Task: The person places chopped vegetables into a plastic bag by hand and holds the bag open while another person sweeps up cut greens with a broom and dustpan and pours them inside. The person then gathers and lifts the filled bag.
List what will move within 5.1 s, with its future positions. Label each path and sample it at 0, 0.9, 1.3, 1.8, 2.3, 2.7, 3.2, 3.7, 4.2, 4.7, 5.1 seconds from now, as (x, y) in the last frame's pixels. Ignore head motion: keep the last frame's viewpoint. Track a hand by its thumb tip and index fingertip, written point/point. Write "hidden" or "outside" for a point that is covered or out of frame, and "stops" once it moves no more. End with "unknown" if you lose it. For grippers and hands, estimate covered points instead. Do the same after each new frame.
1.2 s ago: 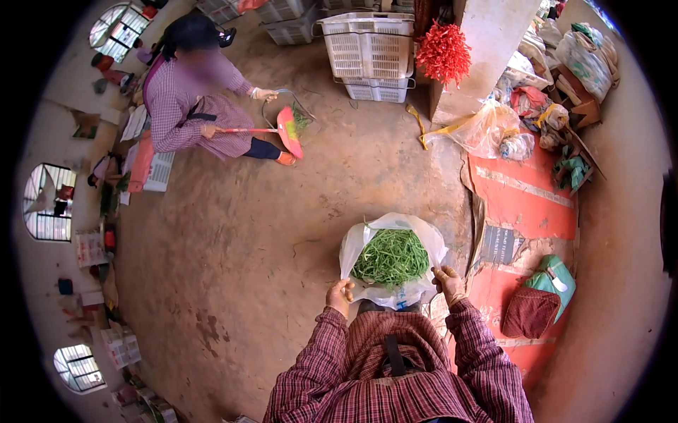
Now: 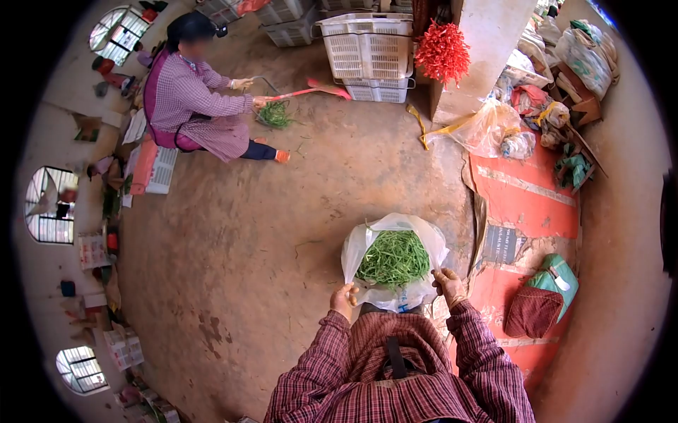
white plastic bag of chopped greens: (394, 260) (391, 262) (388, 263) (382, 270) (397, 289) (403, 288) (389, 267) (390, 265) (387, 264) (385, 266) (387, 272)
left hand: (348, 284)/(352, 284) (349, 286)/(352, 286) (348, 287)/(352, 287) (374, 285)/(376, 281) (379, 296)/(382, 292) (362, 300)/(367, 297) (320, 282)/(324, 279) (312, 272)/(314, 268) (313, 280)/(318, 275) (318, 277)/(322, 272) (331, 290)/(335, 288)
right hand: (435, 271)/(433, 272) (436, 274)/(433, 275) (433, 277)/(430, 278) (452, 283)/(451, 286) (464, 286)/(461, 290) (468, 281)/(465, 284) (452, 255)/(450, 259) (451, 255)/(449, 258) (445, 258)/(443, 262) (442, 260)/(440, 262) (433, 273)/(430, 276)

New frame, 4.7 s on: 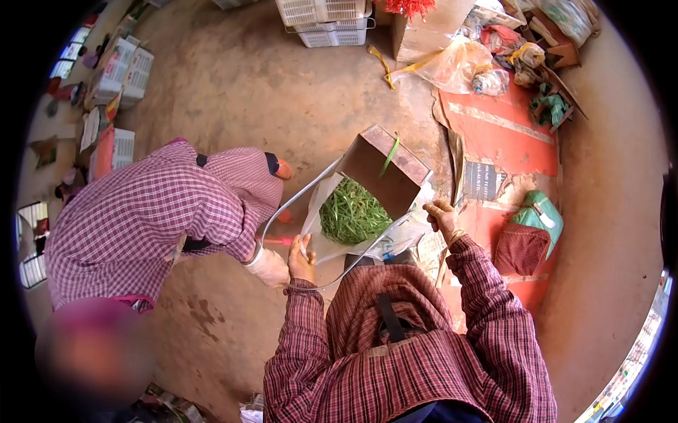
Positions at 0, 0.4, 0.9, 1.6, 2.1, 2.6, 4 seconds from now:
white plastic bag of chopped greens: (364, 219) (368, 225) (367, 216) (431, 226) (521, 253) (602, 281) (105, 40)
left hand: (295, 242)/(298, 235) (311, 252)/(315, 249) (371, 271)/(370, 258) (396, 253)/(372, 223) unknown
right hand: (427, 206)/(425, 209) (418, 221)/(416, 225) (358, 255)/(360, 254) (391, 280)/(387, 274) unknown

